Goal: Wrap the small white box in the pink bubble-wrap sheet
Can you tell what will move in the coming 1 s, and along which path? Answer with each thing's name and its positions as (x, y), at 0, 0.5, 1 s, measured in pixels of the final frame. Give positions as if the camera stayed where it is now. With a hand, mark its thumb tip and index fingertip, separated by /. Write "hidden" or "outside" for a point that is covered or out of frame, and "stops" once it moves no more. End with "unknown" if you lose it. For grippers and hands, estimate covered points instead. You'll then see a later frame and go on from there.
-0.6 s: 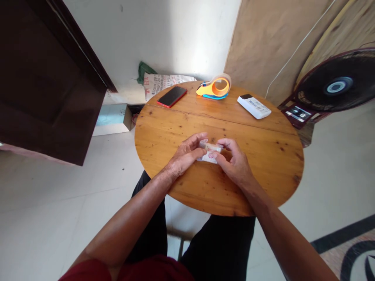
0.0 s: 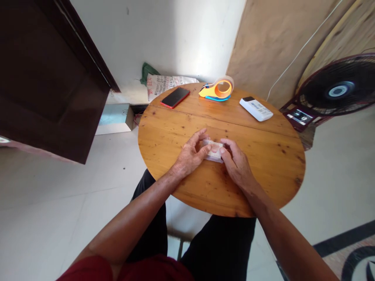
left hand: (213, 147)/(208, 129) (204, 150)/(205, 138) (207, 150)/(207, 138)

